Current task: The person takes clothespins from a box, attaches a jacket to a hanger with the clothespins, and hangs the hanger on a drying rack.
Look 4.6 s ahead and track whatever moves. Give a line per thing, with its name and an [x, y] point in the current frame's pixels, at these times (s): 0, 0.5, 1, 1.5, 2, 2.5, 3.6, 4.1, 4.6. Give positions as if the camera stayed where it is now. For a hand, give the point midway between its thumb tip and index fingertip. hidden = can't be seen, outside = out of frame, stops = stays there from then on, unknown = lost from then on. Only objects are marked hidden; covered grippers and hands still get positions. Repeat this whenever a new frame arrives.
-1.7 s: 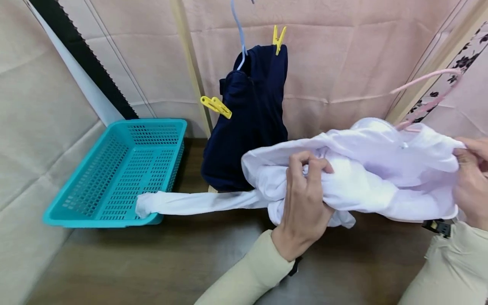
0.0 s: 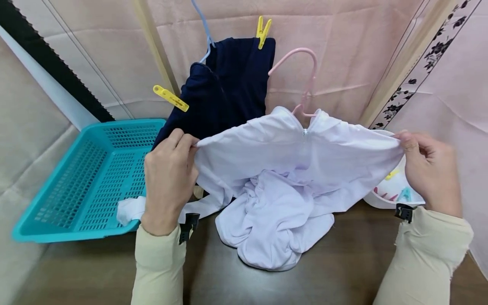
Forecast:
pink plastic hanger: [307, 97] [305, 94] [305, 94] [304, 94] [303, 94] [305, 96] [302, 88] stops
yellow clothespin: hidden hidden hidden [393, 172] [410, 142] [412, 128] [356, 118] [352, 110] [353, 112]
right hand: [396, 135] [385, 168] [381, 185] [392, 170] [403, 144] [416, 124] [407, 121] unknown

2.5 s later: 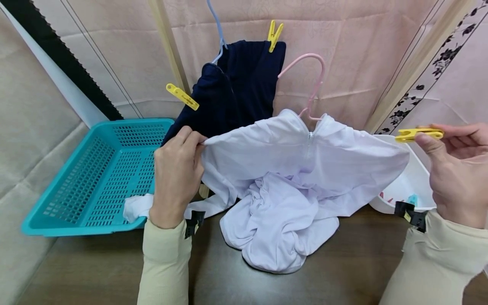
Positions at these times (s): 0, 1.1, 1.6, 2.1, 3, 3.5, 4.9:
white jacket: [296, 175] [294, 171] [293, 169] [294, 170] [295, 171] [293, 171] [312, 172]
pink plastic hanger: [313, 99] [310, 92] [306, 88] [307, 90] [311, 91] [310, 92] [327, 100]
yellow clothespin: [419, 134] [364, 122] [360, 114] [360, 117] [362, 119] [362, 120] [372, 132]
yellow clothespin: hidden hidden hidden hidden [403, 168] hidden [243, 136]
left hand: [202, 142] [200, 139] [198, 137] [200, 138] [202, 138] [202, 138] [213, 140]

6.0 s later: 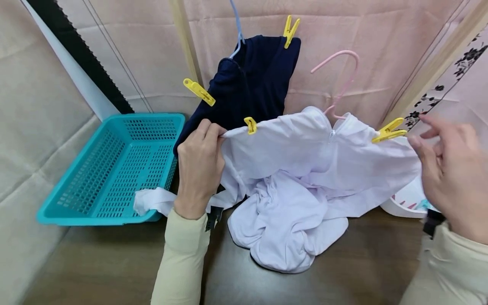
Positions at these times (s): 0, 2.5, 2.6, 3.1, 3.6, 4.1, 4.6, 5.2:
white jacket: [307, 174] [329, 196] [319, 174] [311, 166] [327, 170] [306, 168] [305, 145] [300, 147]
pink plastic hanger: [341, 97] [358, 87] [350, 87] [355, 83] [391, 74] [390, 44] [338, 6] [343, 28]
yellow clothespin: [389, 131] [368, 145] [348, 149] [330, 144] [335, 132] [312, 110] [291, 75] [284, 81]
yellow clothespin: [250, 125] [320, 92] [320, 90] [343, 79] [402, 62] [399, 51] [373, 7] [381, 38]
left hand: [223, 134] [309, 192] [326, 215] [301, 212] [282, 181] [259, 166] [254, 143] [234, 143]
right hand: [408, 129] [356, 174] [336, 176] [312, 173] [300, 158] [310, 147] [310, 147] [303, 189]

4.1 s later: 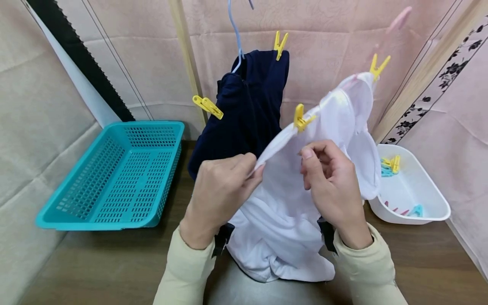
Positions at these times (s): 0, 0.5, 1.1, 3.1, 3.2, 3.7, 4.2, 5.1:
white jacket: [297, 174] [296, 152] [293, 154] [317, 127] [317, 127] [317, 128] [314, 126] [311, 123]
pink plastic hanger: [370, 61] [323, 27] [328, 46] [336, 42] stops
yellow clothespin: [302, 119] [282, 87] [276, 92] [284, 94] stops
yellow clothespin: [377, 67] [354, 29] [362, 56] [368, 47] stops
left hand: [254, 171] [248, 150] [230, 149] [246, 150] [246, 150] [245, 148] stops
right hand: [301, 154] [301, 153] [297, 194] [300, 165] [300, 169] [251, 198] [278, 199] [314, 150]

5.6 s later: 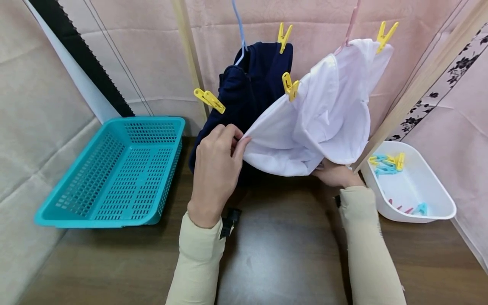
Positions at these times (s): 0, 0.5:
right hand: [309, 162] [299, 170]

